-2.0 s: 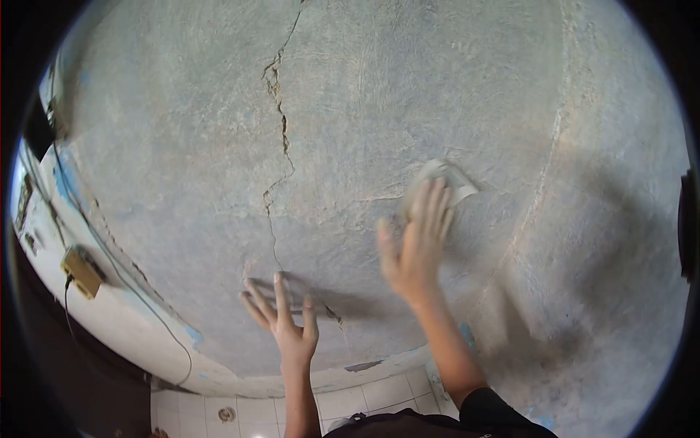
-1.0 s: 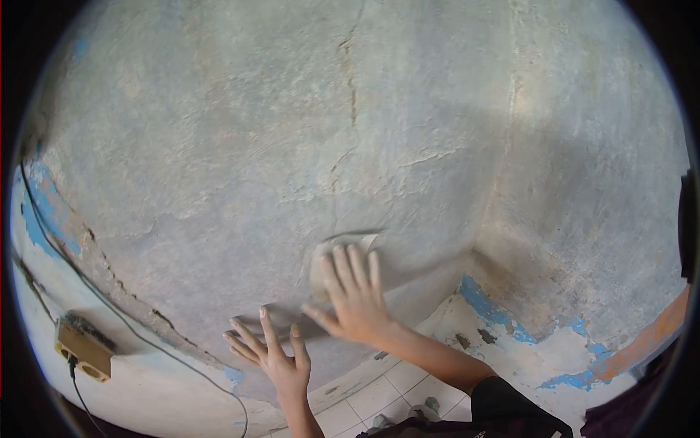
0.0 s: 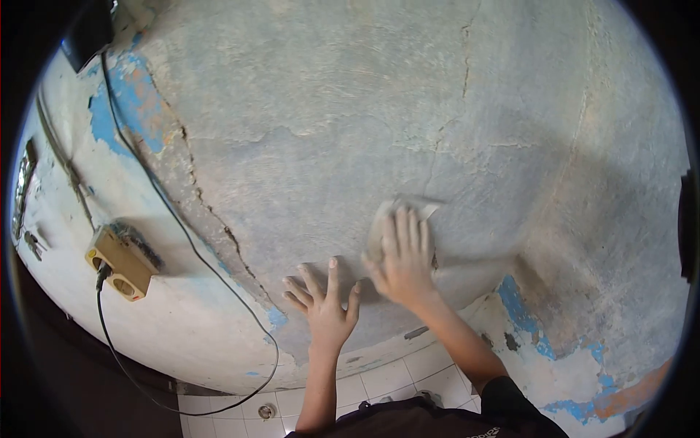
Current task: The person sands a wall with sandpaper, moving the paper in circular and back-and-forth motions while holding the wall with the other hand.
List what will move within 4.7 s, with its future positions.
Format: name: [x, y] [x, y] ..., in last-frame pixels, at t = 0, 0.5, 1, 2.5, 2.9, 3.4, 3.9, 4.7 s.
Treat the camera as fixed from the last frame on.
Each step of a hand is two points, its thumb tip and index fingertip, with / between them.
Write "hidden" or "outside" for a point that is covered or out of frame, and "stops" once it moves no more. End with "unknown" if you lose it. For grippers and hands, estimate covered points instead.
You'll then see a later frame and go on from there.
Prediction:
folded grey sandpaper sheet: [401, 222] [375, 191] [385, 187] [381, 277] [346, 311] [371, 313] [400, 310] [422, 300]
left hand: [357, 289]/[334, 262] [359, 297]/[336, 271] [359, 306]/[338, 281] [330, 326]/[322, 292] [338, 329]/[332, 295] [348, 334]/[347, 303] [350, 319]/[353, 294] unknown
right hand: [367, 259]/[387, 216] [350, 228]/[350, 178] [363, 236]/[361, 186] [351, 295]/[375, 273] [324, 323]/[348, 306] [341, 319]/[366, 307] [372, 314]/[395, 307] [406, 307]/[423, 298]

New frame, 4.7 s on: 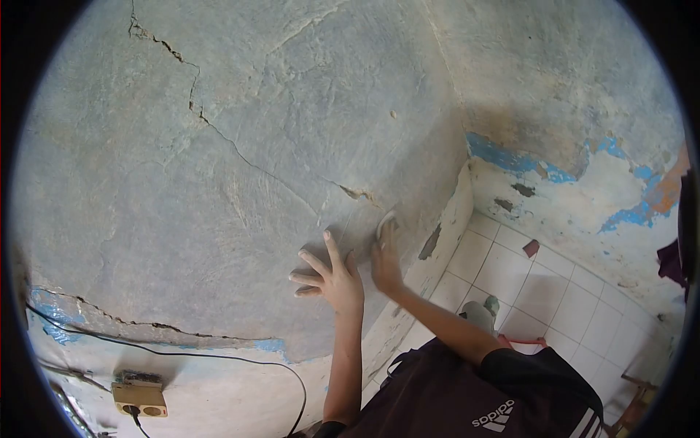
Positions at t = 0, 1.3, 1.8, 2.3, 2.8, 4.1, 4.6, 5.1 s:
folded grey sandpaper sheet: [386, 228] [407, 176] [419, 145] [430, 97] [417, 54] [372, 38] [358, 62] [338, 82]
right hand: [376, 246]/[386, 224] [403, 197]/[407, 175] [408, 169]/[418, 147] [422, 119]/[425, 101] [409, 76]/[410, 54] [377, 69]/[362, 36] [364, 94]/[345, 62] [355, 116]/[323, 85]

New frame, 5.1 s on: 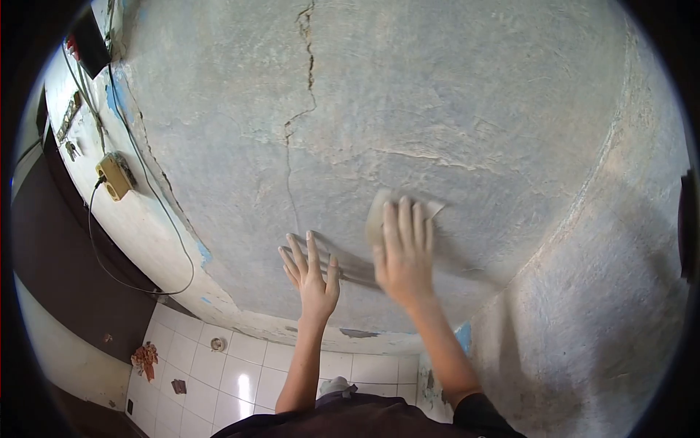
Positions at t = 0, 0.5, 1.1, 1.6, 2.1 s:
folded grey sandpaper sheet: [401, 216] [345, 198] [241, 173] [249, 176] [269, 189]
left hand: [331, 259]/[312, 234] [270, 248]/[255, 219] [230, 245]/[214, 219] [239, 255]/[228, 230] [241, 257]/[233, 232]
right hand: [378, 245]/[389, 205] [308, 225]/[334, 184] [215, 199]/[228, 164] [227, 197]/[245, 167] [246, 210]/[272, 182]

